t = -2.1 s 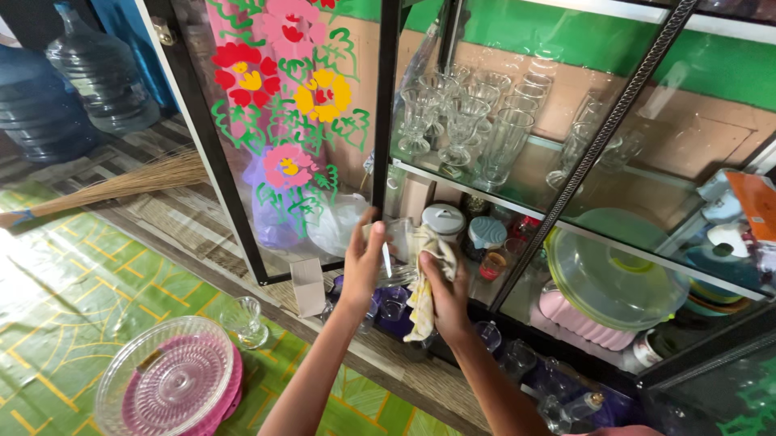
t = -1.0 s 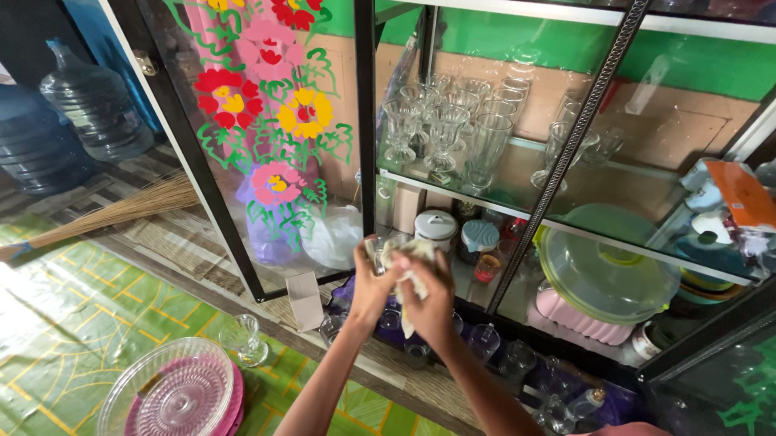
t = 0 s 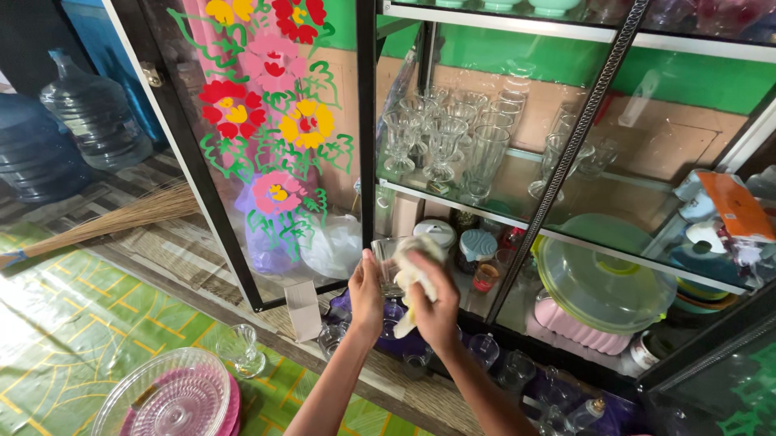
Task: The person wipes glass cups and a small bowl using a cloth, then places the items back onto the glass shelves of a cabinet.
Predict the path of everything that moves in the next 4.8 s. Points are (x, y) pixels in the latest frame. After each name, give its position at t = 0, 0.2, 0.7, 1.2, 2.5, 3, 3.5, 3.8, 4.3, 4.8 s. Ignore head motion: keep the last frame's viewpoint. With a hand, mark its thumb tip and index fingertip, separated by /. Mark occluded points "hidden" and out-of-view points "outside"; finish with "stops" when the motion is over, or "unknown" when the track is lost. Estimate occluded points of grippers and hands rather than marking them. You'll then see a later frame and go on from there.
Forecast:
clear glass mug: (390, 266) (395, 270) (382, 261) (379, 251) (371, 250) (333, 248) (312, 254) (302, 265) (282, 270) (262, 267)
cream and yellow cloth: (415, 274) (422, 266) (414, 279) (406, 279) (400, 274) (373, 270) (346, 279) (344, 276) (328, 284) (320, 292)
left hand: (365, 251)/(390, 260) (368, 255)/(397, 262) (346, 258)/(364, 275) (355, 262)/(376, 268) (343, 256)/(355, 277) (310, 263)/(332, 276) (288, 270)/(308, 285) (276, 280)/(296, 298) (254, 283)/(277, 302) (239, 275)/(260, 296)
right hand: (417, 281)/(414, 255) (422, 271)/(421, 246) (413, 288)/(428, 266) (406, 296)/(408, 280) (397, 284)/(400, 263) (370, 285)/(377, 264) (348, 298)/(347, 278) (345, 288)/(349, 267) (324, 296)/(328, 275) (326, 297)/(318, 278)

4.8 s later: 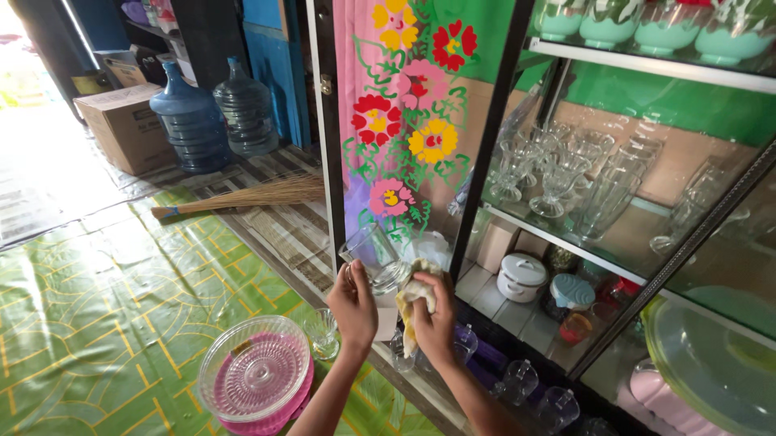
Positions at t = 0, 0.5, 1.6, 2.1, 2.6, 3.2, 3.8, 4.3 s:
clear glass mug: (375, 258) (402, 282) (390, 281) (393, 282) (401, 280) (411, 279) (421, 293) (430, 292)
cream and yellow cloth: (416, 294) (432, 287) (414, 294) (421, 291) (419, 293) (439, 281) (441, 281) (453, 282)
left hand: (356, 261)/(367, 284) (392, 269)/(383, 284) (366, 264)/(374, 288) (369, 261)/(367, 289) (396, 267)/(389, 282) (416, 299)/(407, 292) (427, 308)/(421, 297) (440, 321)/(424, 307)
right hand: (420, 300)/(417, 280) (434, 298)/(428, 274) (411, 305)/(404, 293) (421, 302)/(415, 295) (407, 307)/(408, 299) (443, 294)/(428, 273) (442, 292)/(428, 273) (452, 282)/(434, 271)

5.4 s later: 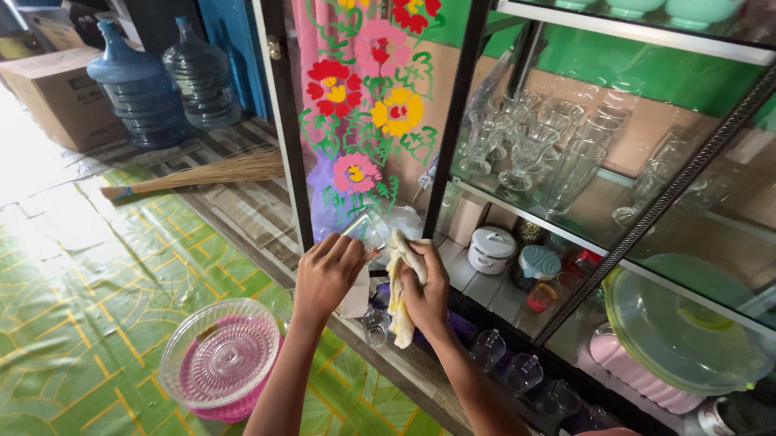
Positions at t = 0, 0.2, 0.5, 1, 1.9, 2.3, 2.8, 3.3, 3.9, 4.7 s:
clear glass mug: (370, 236) (375, 241) (383, 252) (421, 263) (500, 307) (562, 295) (572, 305) (563, 297) (566, 287) (575, 295)
cream and yellow cloth: (405, 275) (407, 270) (412, 273) (454, 270) (577, 282) (666, 301) (689, 323) (669, 323) (662, 319) (658, 302)
left hand: (376, 253)/(353, 257) (374, 263)/(358, 257) (388, 269)/(366, 261) (427, 273)/(414, 262) (518, 285)/(492, 280) (558, 270)/(530, 289) (549, 278)/(566, 292) (536, 277)/(561, 291) (537, 280)/(552, 301) (565, 287)/(551, 298)
right hand: (407, 266)/(408, 247) (415, 270)/(404, 247) (417, 276)/(401, 266) (449, 290)/(427, 274) (540, 317)/(529, 298) (584, 325)/(582, 302) (612, 345)/(603, 327) (602, 343)/(604, 321) (588, 342)/(599, 324) (589, 333)/(592, 315)

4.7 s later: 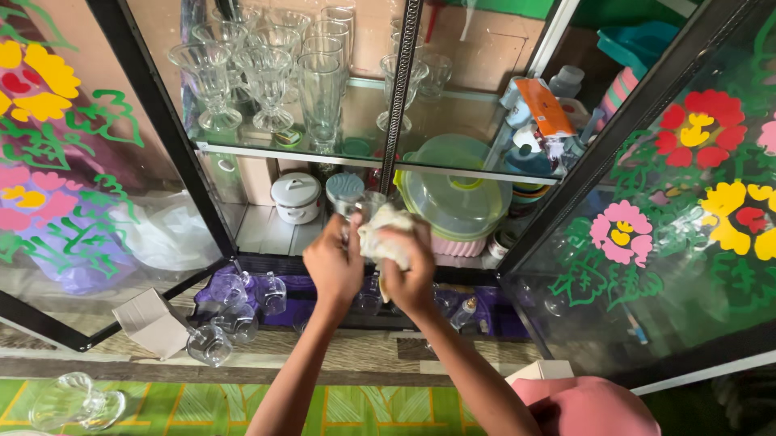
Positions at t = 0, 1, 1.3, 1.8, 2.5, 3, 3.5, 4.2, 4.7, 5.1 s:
clear glass mug: (366, 220) (385, 257) (384, 289) (381, 310) (413, 257) (448, 160) (463, 124) (456, 115) stops
cream and yellow cloth: (386, 235) (404, 266) (402, 312) (393, 345) stops
left hand: (354, 219)/(350, 234) (372, 244)/(370, 256) (377, 279)/(373, 288) (373, 300)/(365, 306) (394, 258)/(384, 270) (422, 198)/(404, 161) (458, 163)/(446, 124) (447, 143)/(438, 104) (446, 145)/(434, 103) (440, 147)/(429, 106)
right hand: (390, 249)/(384, 235) (410, 252)/(412, 231) (403, 288)/(406, 275) (391, 314)/(385, 298) (411, 280)/(417, 242) (437, 184)/(461, 149) (450, 141)/(486, 116) (443, 137)/(478, 106) stops

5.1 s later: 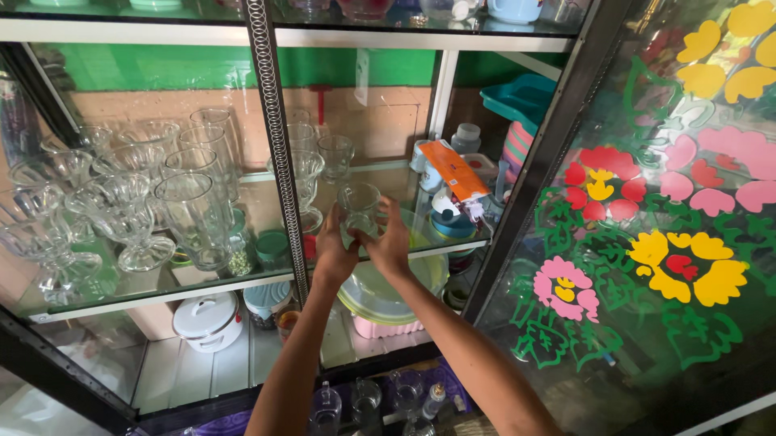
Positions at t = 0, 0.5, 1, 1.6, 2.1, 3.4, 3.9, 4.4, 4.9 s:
clear glass mug: (360, 211) (361, 210) (361, 210) (359, 209) (354, 206) (350, 193) (347, 184) stops
left hand: (357, 242)/(335, 203) (357, 241)/(336, 201) (356, 240)/(337, 201) (354, 243)/(328, 197) (345, 239)/(323, 195) (353, 238)/(346, 226) (350, 233)/(342, 213) stops
right hand: (350, 233)/(380, 197) (350, 232)/(382, 198) (349, 231)/(382, 199) (348, 231)/(381, 199) (367, 229)/(376, 213) (361, 236)/(349, 219) (356, 223)/(345, 208) stops

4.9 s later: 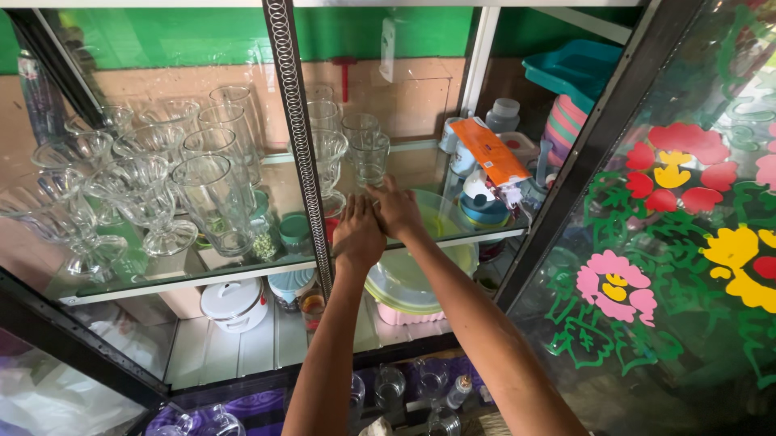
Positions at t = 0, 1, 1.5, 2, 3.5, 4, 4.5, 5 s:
cream and yellow cloth: (377, 428) (377, 428) (377, 428) outside outside (339, 403) (335, 344) (315, 382)
left hand: (374, 217)/(365, 196) (370, 312)/(365, 274) (360, 425)/(353, 388) outside outside outside/(265, 429) (275, 433)/(281, 396) (254, 435)/(248, 407)
right hand: (377, 206)/(367, 185) (402, 283)/(405, 243) (380, 401)/(376, 367) outside outside (333, 414)/(327, 400) (313, 425)/(306, 401) outside

